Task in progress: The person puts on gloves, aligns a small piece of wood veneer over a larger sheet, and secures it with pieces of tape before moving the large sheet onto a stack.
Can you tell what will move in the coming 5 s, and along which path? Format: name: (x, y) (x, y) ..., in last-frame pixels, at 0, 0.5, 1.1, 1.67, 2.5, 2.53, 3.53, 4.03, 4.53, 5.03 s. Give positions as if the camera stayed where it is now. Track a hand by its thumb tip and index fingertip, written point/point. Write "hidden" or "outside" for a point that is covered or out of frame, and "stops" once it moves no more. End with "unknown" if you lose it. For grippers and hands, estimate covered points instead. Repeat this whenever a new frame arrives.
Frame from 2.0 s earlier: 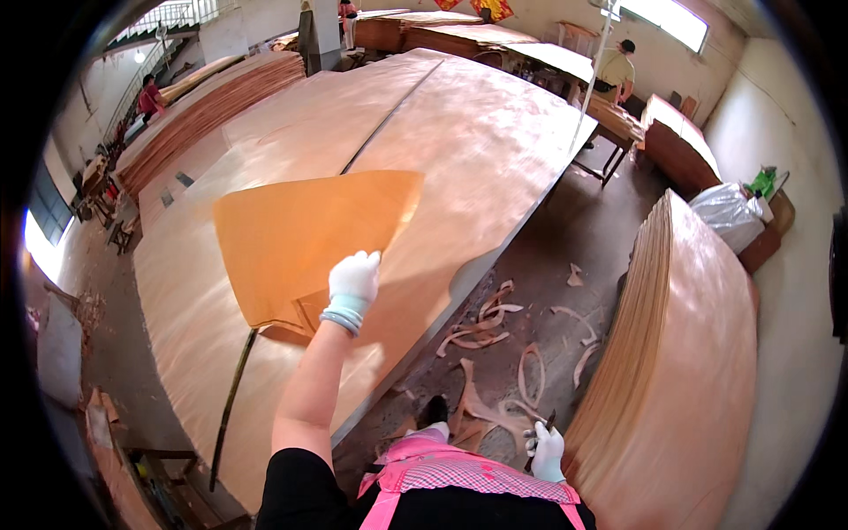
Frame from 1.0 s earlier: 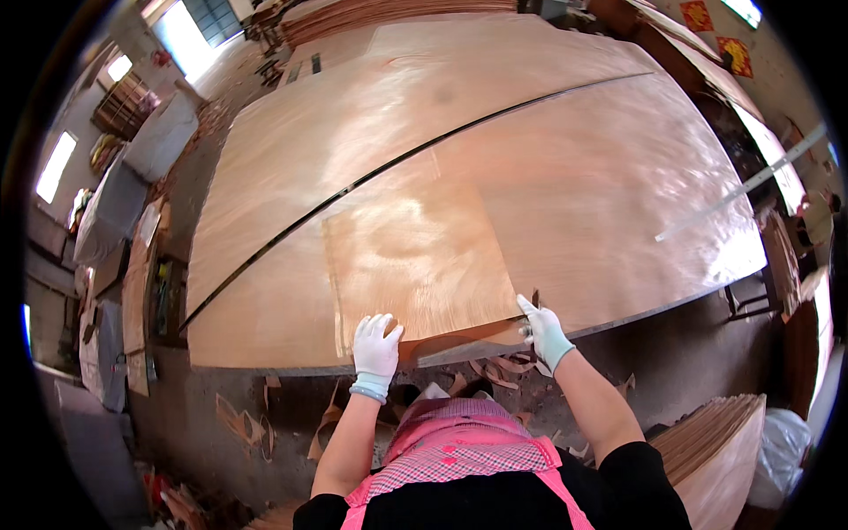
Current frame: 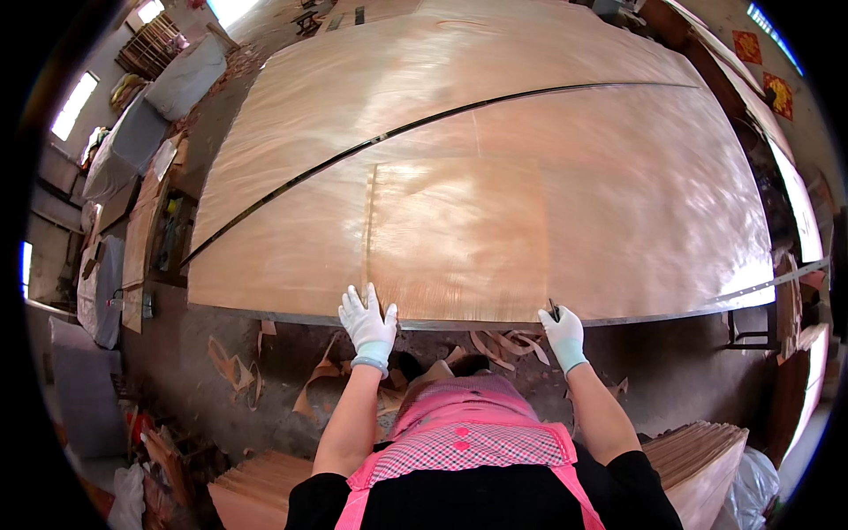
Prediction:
small wood veneer piece: (458, 238) (457, 239) (450, 232) (450, 232) (450, 232) (450, 232) (477, 231) (441, 132) stops
dark utility knife: (555, 313) (563, 316) (418, 311) (449, 293) hidden hidden (474, 337) (506, 330) (544, 322) (742, 286)
left hand: (392, 309)/(367, 285) (398, 308)/(371, 289) (429, 314)/(372, 300) (440, 308)/(410, 278) (451, 311)/(424, 279) (452, 312)/(424, 279) (401, 166)/(394, 161) (355, 99)/(333, 88) (371, 256)/(370, 238) (469, 267)/(476, 252)
right hand: (542, 312)/(550, 319) (546, 316)/(551, 313) (432, 313)/(414, 307) (463, 291)/(447, 289) (546, 350)/(552, 319) (537, 344)/(541, 315) (475, 344)/(474, 314) (472, 332)/(470, 317) (543, 320)/(537, 291) (733, 270)/(741, 275)

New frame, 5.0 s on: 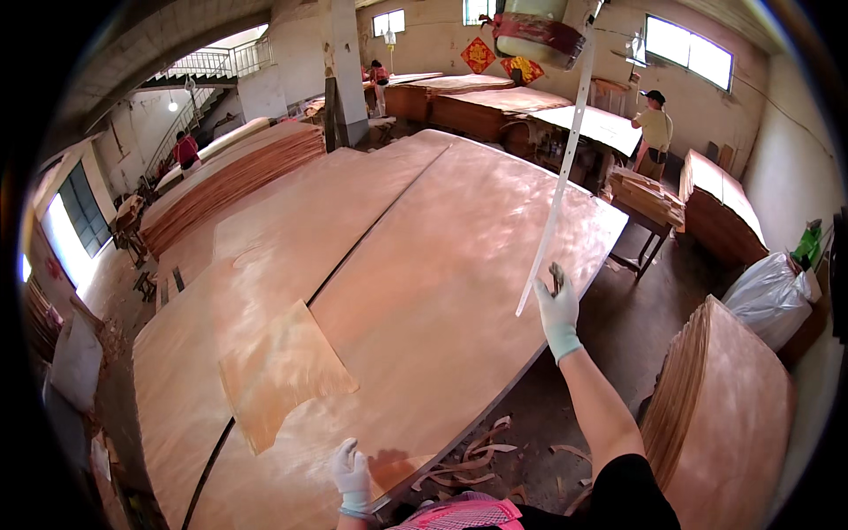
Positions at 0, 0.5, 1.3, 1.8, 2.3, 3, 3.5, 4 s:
dark utility knife: (556, 278) (506, 412) (458, 472) (387, 472) (390, 483) (389, 471) (417, 463) (444, 454)
long white perforated tape: (563, 179) (553, 241) (527, 272) stops
short white tape strip: hidden hidden (432, 495) outside (367, 504) outside (394, 478) (395, 480)
left hand: (357, 456)/(353, 444) (450, 412)/(442, 399) (432, 508)/(439, 505) outside (370, 508)/(376, 508) outside (390, 481)/(397, 480) (400, 484)/(406, 494)
right hand: (536, 281)/(549, 272) (486, 413)/(488, 418) (439, 478)/(432, 473) (391, 496)/(371, 498) (393, 496)/(367, 496) (389, 500)/(363, 504) (438, 482)/(409, 466) (431, 473)/(399, 469)

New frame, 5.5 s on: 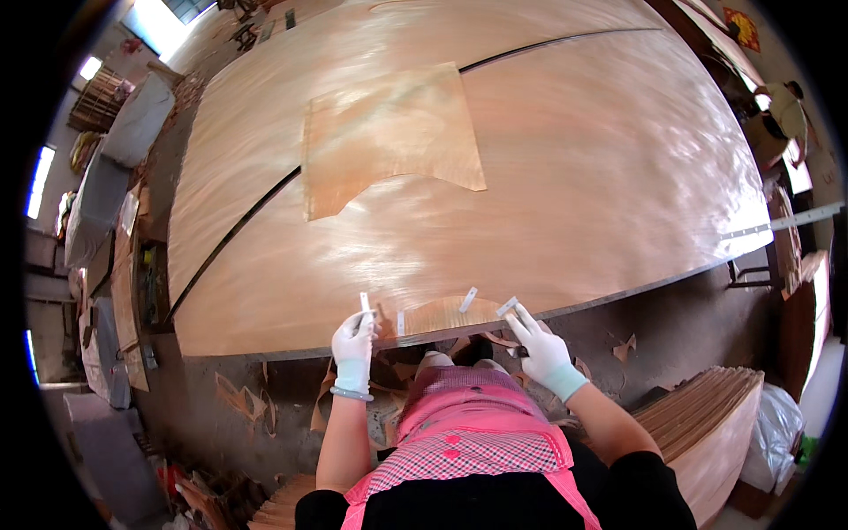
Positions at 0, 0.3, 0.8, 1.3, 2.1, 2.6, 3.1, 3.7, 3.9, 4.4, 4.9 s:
small wood veneer piece: (387, 130) (387, 130) (387, 130) (387, 130) (387, 130) (387, 130) (387, 130) (385, 238) (397, 242) (401, 243) (385, 202)
large veneer sheet with oval hole: (424, 192) (424, 192) (424, 192) (424, 192) (424, 192) (431, 188) (457, 199) (504, 228) (515, 223) (501, 216) (495, 177)
long thin black bar: (297, 171) (297, 171) (297, 171) (297, 171) (297, 171) (297, 171) (297, 171) (291, 305) (301, 297) (281, 325) (283, 246)
dark utility knife: (519, 351) (525, 378) (505, 369) (476, 363) (466, 358) (503, 365) (573, 322) (576, 423) (577, 427) (524, 356) (547, 322)
curved veneer patch: (447, 314) (447, 314) (447, 314) (447, 314) (447, 314) (444, 310) (445, 324) (485, 424) (479, 416) hidden hidden
short white tape strip: (364, 305) (330, 322) (338, 318) hidden hidden hidden hidden hidden hidden hidden (261, 214)
small white tape piece: (400, 323) (400, 323) (400, 323) (400, 323) (400, 323) (393, 317) (394, 334) (438, 406) (450, 425) hidden hidden
small white tape piece: (468, 299) (468, 299) (468, 299) (468, 299) (468, 299) (466, 298) (470, 311) (501, 429) (500, 410) hidden hidden
small white tape piece: (506, 306) (508, 306) (508, 306) (508, 306) (508, 306) (510, 305) (512, 319) (531, 429) (528, 411) hidden hidden
left hand: (370, 316)/(373, 315) (358, 352)/(335, 329) (357, 347)/(338, 324) (361, 346)/(345, 322) (360, 346)/(343, 321) (326, 332)/(331, 319) (327, 348)/(330, 338) (324, 346)/(290, 333) (315, 330)/(284, 313) (317, 300)/(293, 278) (289, 243)/(263, 221)
right hand: (524, 347)/(509, 315) (525, 340)/(514, 335) (505, 354)/(495, 358) (477, 353)/(466, 355) (468, 347)/(458, 349) (499, 360)/(495, 357) (560, 307)/(558, 317) (574, 416)/(569, 421) (571, 414)/(560, 419) (531, 342)/(516, 346) (540, 310)/(530, 320)

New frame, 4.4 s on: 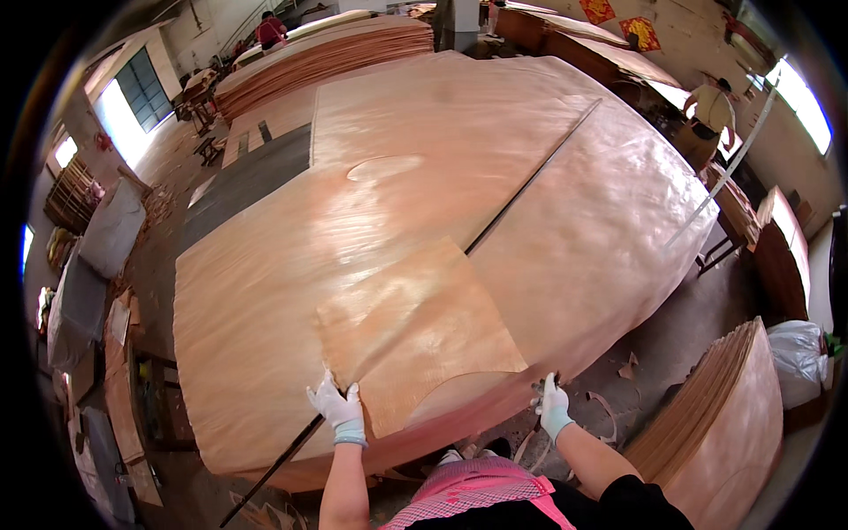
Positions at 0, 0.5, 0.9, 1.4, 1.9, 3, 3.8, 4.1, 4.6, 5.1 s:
small wood veneer piece: (413, 327) (392, 292) (395, 293) (419, 326) (435, 326) stops
large veneer sheet with oval hole: (490, 285) (478, 253) (486, 258) (510, 293) (513, 293) (515, 293) (492, 275) stops
long thin black bar: (318, 421) (307, 346) (312, 353) (330, 386) (336, 380) (323, 345) (479, 235) stops
dark utility knife: (550, 387) (558, 353) (590, 364) (576, 360) (561, 355) (590, 371) (569, 390) (571, 399) (590, 364) (602, 360)
short white tape strip: hidden (290, 313) (294, 314) (322, 347) (303, 379) (300, 336) (448, 345) (430, 325) (323, 366) (326, 250)
left hand: (353, 389)/(327, 371) (321, 337)/(293, 318) (328, 339)/(298, 319) (356, 368)/(327, 349) (327, 397)/(307, 379) (321, 355)/(305, 337) (444, 353)/(446, 356) (430, 335)/(432, 337) (328, 369)/(330, 368) (348, 268)/(332, 255)
right hand: (551, 373)/(540, 383) (549, 346)/(543, 358) (585, 358)/(579, 367) (567, 452)/(571, 458) (564, 345)/(553, 358) (584, 361)/(576, 375) (568, 380)/(556, 384) (569, 388)/(559, 392) (590, 353)/(578, 357) (599, 348)/(589, 358)

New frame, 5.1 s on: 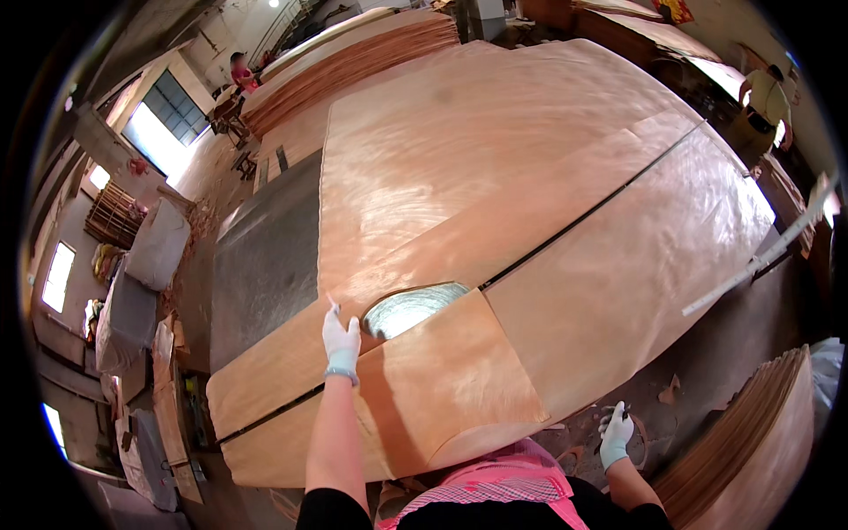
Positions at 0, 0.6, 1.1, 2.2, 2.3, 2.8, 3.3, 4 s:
small wood veneer piece: (441, 378) (441, 378) (441, 378) (441, 378) (441, 378) (441, 378) (441, 378) (425, 396)
large veneer sheet with oval hole: (517, 305) (525, 299) (534, 295) (515, 296) (514, 296) (519, 297) (550, 293) (399, 317)
dark utility knife: (623, 416) (638, 408) (658, 383) (660, 370) (661, 370) (668, 373) (518, 415) (393, 397)
short white tape strip: (331, 302) (329, 281) (320, 275) (309, 283) (305, 284) (302, 275) (286, 457) (323, 486)
left hand: (354, 319)/(339, 306) (328, 300)/(327, 286) (320, 294)/(323, 280) (309, 309)/(308, 293) (305, 310)/(303, 293) (306, 296)/(302, 279) (292, 458)/(295, 454) (325, 470)/(326, 475)
right hand: (622, 403)/(610, 411) (634, 397)/(625, 398) (657, 371)/(657, 373) (661, 350)/(658, 363) (661, 351)/(657, 362) (670, 353)/(663, 370) (503, 413)/(503, 409) (390, 399)/(374, 385)

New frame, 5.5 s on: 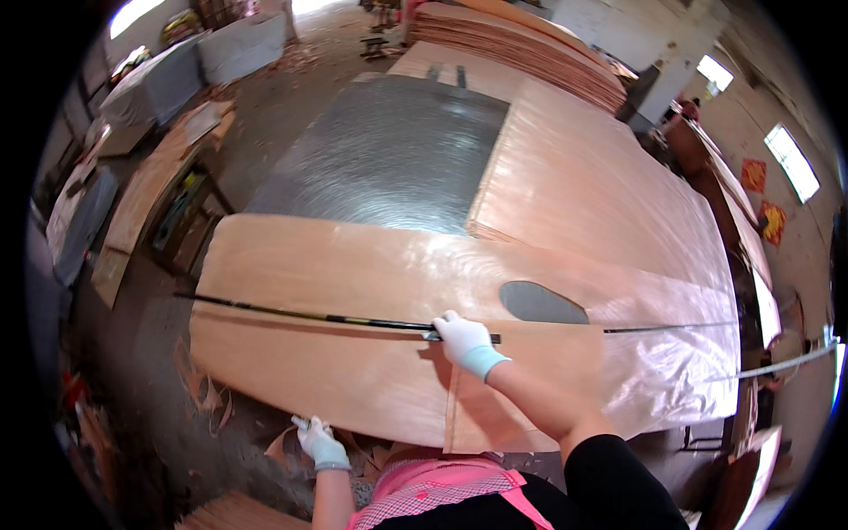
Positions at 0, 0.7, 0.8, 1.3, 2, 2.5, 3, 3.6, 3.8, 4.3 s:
small wood veneer piece: (530, 378) (530, 378) (530, 378) (558, 377) (607, 355) (559, 282) (564, 271) (544, 293) stops
large veneer sheet with oval hole: (504, 325) (536, 323) stops
long thin black bar: (444, 327) (440, 333) (440, 333) (599, 341) (566, 274) (553, 231) stops
dark utility knife: (461, 338) (541, 362) (564, 370) (611, 365) (619, 300) (599, 363) (610, 319) (596, 352) (590, 355) (577, 341)
short white tape strip: (298, 421) (345, 363) (413, 342) hidden hidden hidden hidden hidden (457, 310) (469, 304)
left hand: (314, 416)/(303, 411) (370, 384)/(362, 370) (430, 371)/(423, 353) (492, 338)/(497, 325) (516, 340)/(522, 333) (511, 244)/(514, 224) (490, 339)/(496, 314) (485, 355)/(486, 334) (479, 330)/(462, 323) (476, 332)/(465, 306)
right hand: (446, 337)/(442, 329) (541, 367)/(539, 343) (561, 373)/(562, 353) (605, 358)/(604, 340) (618, 298)/(625, 288) (590, 341)/(586, 350) (606, 290)/(605, 294) (584, 351)/(584, 358) (580, 354)/(579, 360) (574, 343)/(571, 331)

